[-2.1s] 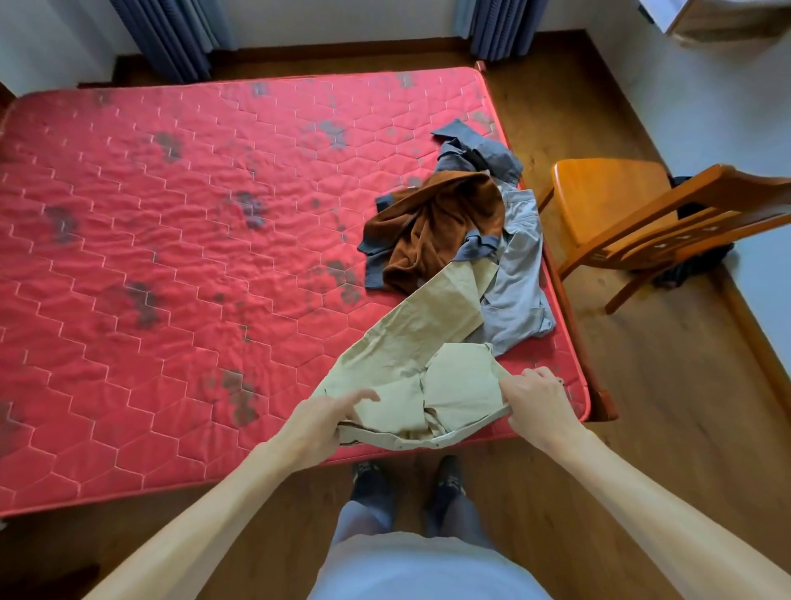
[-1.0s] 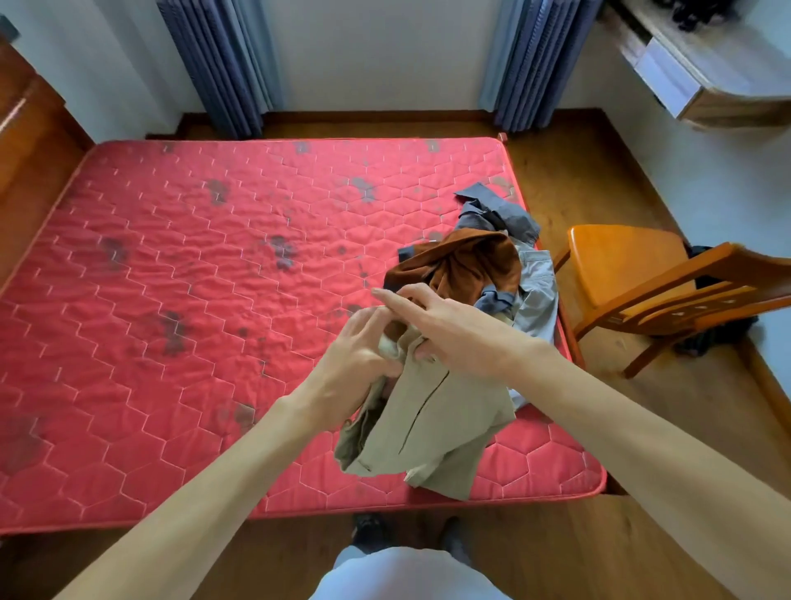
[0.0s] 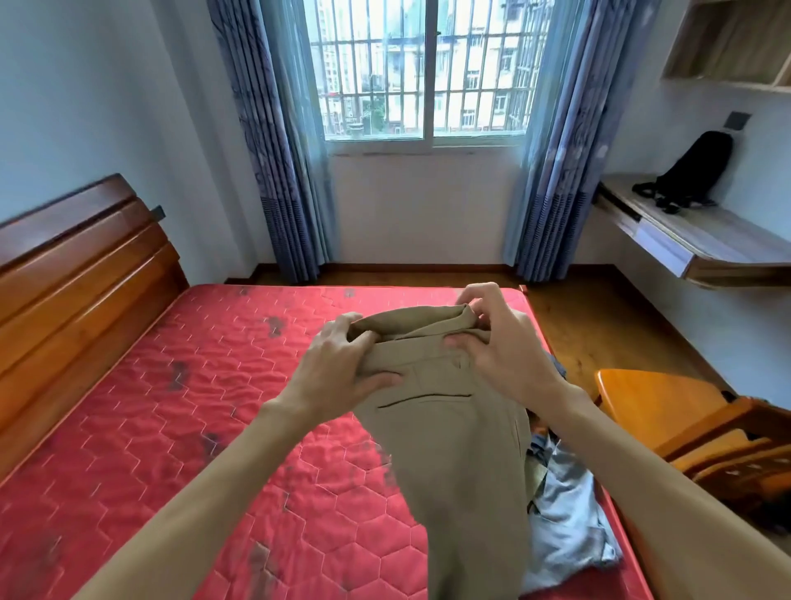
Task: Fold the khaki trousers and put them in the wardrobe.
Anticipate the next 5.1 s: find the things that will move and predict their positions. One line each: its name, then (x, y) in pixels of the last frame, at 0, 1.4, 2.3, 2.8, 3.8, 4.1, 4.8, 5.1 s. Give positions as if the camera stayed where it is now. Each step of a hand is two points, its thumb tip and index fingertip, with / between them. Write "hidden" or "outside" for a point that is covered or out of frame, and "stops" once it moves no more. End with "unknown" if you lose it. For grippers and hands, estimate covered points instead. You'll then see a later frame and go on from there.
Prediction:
khaki trousers: (457, 445) (370, 245) (289, 189) (260, 93) (319, 592) (330, 565) (362, 524) (363, 512)
left hand: (397, 380)/(376, 351) (297, 58)/(285, 49) (248, 19)/(229, 36) outside outside outside (339, 518)/(337, 514) (344, 489)/(340, 494)
right hand: (448, 340)/(458, 302) (414, 31)/outside (336, 69)/(357, 70) outside outside outside (392, 530)/(386, 523) (386, 519)/(387, 506)

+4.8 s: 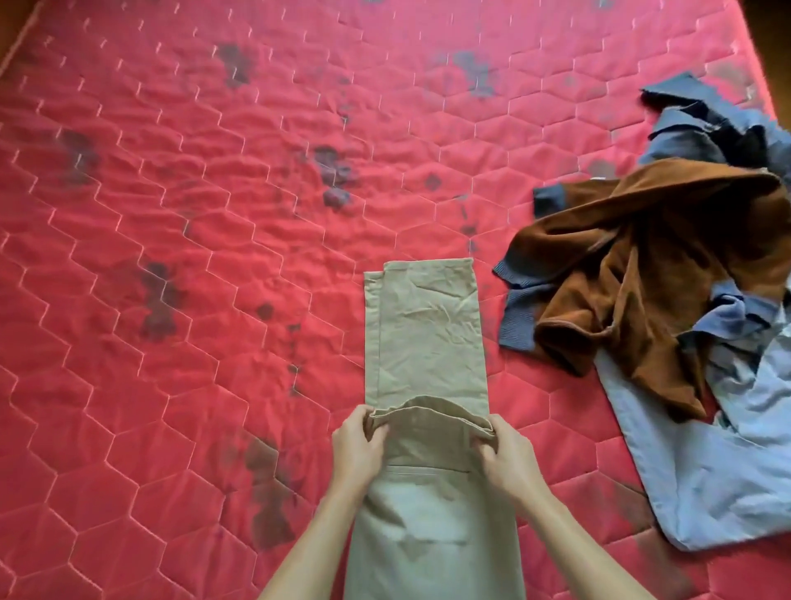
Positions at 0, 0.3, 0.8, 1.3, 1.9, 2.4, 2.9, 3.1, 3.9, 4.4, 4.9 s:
khaki trousers: (430, 439) (427, 412) (428, 389) (416, 375) (398, 387) (386, 395) (389, 427) (390, 434) (397, 457) (365, 394) (367, 331)
left hand: (389, 428)/(385, 422) (392, 372)/(384, 375) (392, 292)/(389, 304) (373, 289)/(369, 303) (354, 380)/(343, 404) (321, 379)/(328, 393) (359, 465)/(326, 455) (364, 519)/(328, 503) outside/(327, 582) (268, 428)/(295, 414) (310, 299)/(268, 282)
right hand: (482, 448)/(473, 440) (469, 426)/(470, 406) (452, 300)/(475, 297) (444, 288)/(449, 293) (432, 289)/(434, 289) (408, 306)/(419, 280) (411, 406)/(422, 380) (420, 409)/(428, 381) (464, 583)/outside (472, 396)/(467, 404) (411, 267)/(405, 281)

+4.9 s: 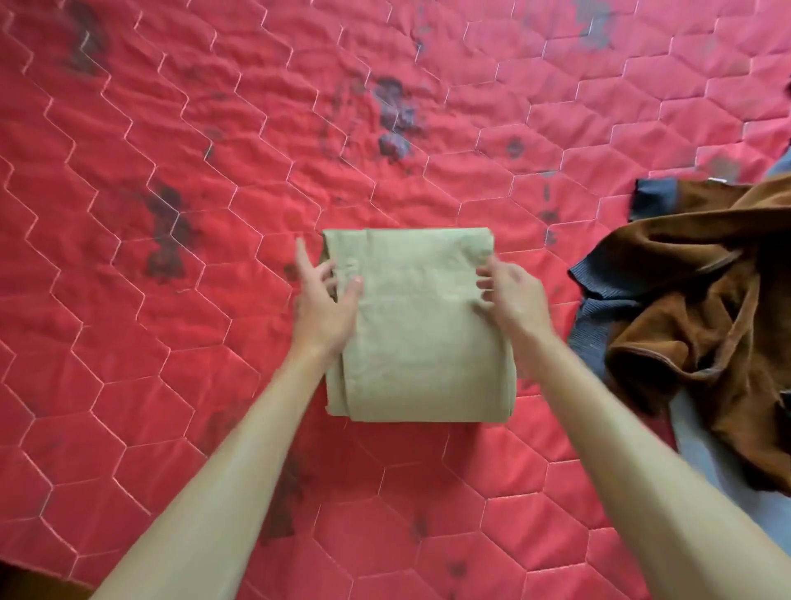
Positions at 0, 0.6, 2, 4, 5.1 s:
light grey trousers: (735, 482) (735, 482) (735, 482) outside outside
left hand: (359, 275)/(308, 242) (380, 323)/(330, 305) (450, 328)/(420, 289) outside unknown
right hand: (489, 257)/(474, 272) (451, 328)/(498, 294) (581, 355)/(599, 335) outside unknown

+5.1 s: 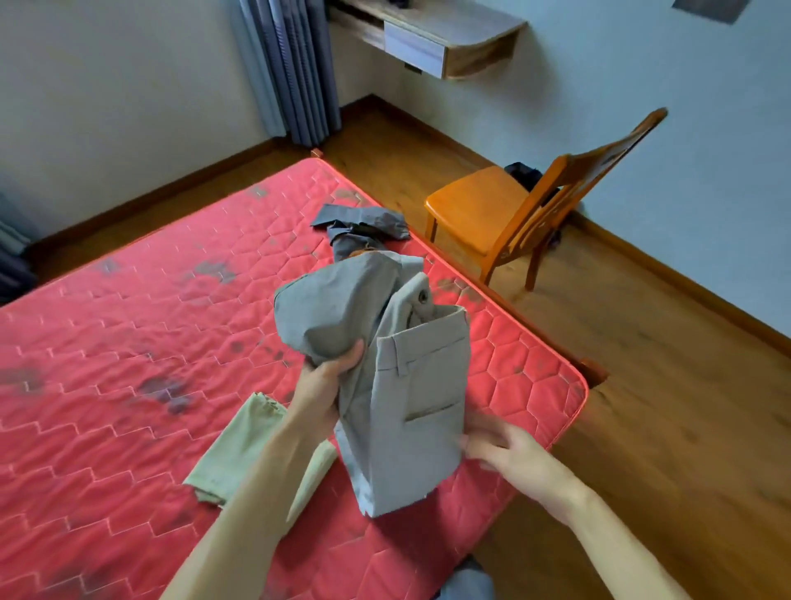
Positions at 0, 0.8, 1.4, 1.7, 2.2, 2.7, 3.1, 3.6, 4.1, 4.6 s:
light grey trousers: (389, 377) (321, 370) (329, 418) (379, 455) (344, 457) (330, 492) (316, 475) outside outside outside
left hand: (370, 349)/(354, 336) (271, 309)/(280, 276) (279, 317)/(275, 301) (325, 409)/(294, 346) (288, 425)/(255, 317) (210, 381)/(283, 350) (193, 306)/(151, 339) (196, 437)/(201, 393) (214, 216)/(252, 302) outside/(180, 232)
right hand: (455, 438)/(456, 420) (429, 359)/(438, 365) (376, 365)/(370, 351) (356, 303)/(360, 298) (458, 276)/(481, 283) (445, 380)/(446, 351) (451, 308)/(457, 288) (490, 404)/(499, 392) (310, 309)/(239, 275) (302, 226)/(329, 248)

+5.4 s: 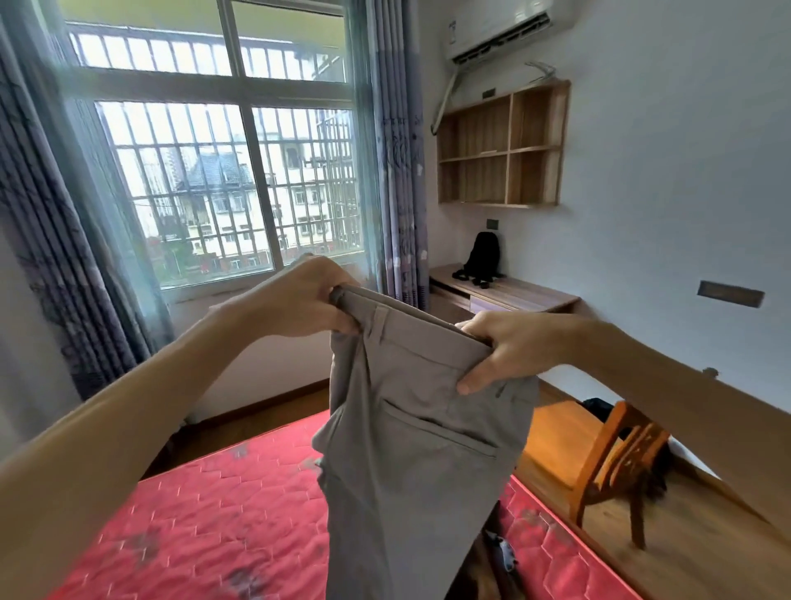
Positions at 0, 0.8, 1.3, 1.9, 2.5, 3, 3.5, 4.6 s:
light grey trousers: (420, 445) (390, 398) (418, 374) (362, 369) (335, 366) (308, 390) (340, 374) (372, 332)
left hand: (353, 329)/(346, 322) (292, 332)/(282, 338) (337, 319)/(321, 320) (279, 273)/(263, 280) (250, 239)/(245, 222) (228, 234)/(226, 228) (226, 403)/(251, 426) (249, 396)/(280, 426)
right hand: (461, 392)/(445, 371) (398, 309)/(401, 313) (411, 291)/(420, 288) (366, 262)/(385, 257) (325, 278)/(306, 246) (240, 278)/(285, 266) (232, 222)/(283, 222) (306, 166)/(338, 173)

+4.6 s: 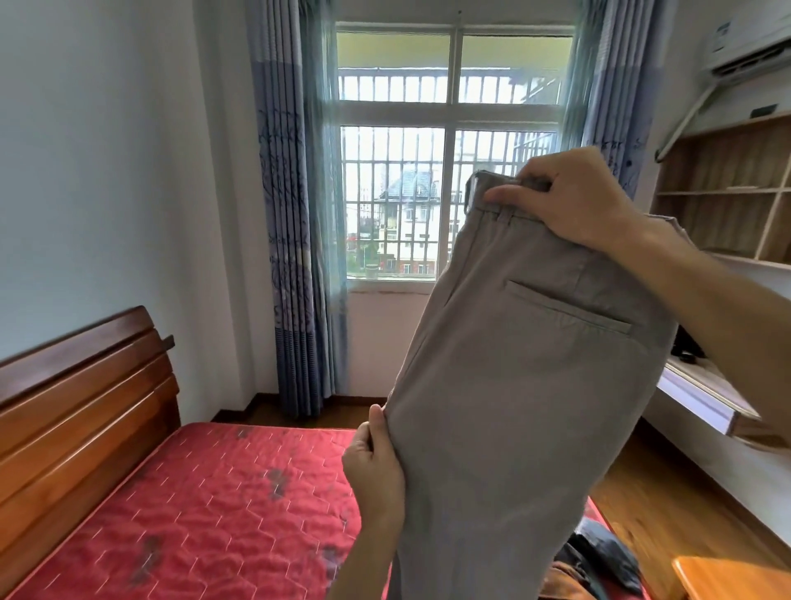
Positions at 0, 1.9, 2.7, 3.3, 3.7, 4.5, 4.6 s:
light grey trousers: (519, 390) (497, 374) (481, 414) (392, 428) (279, 360) (157, 595) outside
left hand: (376, 408)/(394, 450) (349, 518)/(371, 524) (437, 300)/(397, 256) (381, 293)/(351, 298) (237, 235)/(228, 229) outside outside
right hand: (490, 190)/(525, 200) (471, 167)/(505, 184) (410, 247)/(444, 254) (454, 364)/(444, 344) (318, 258)/(319, 251) (266, 520)/(236, 509) outside

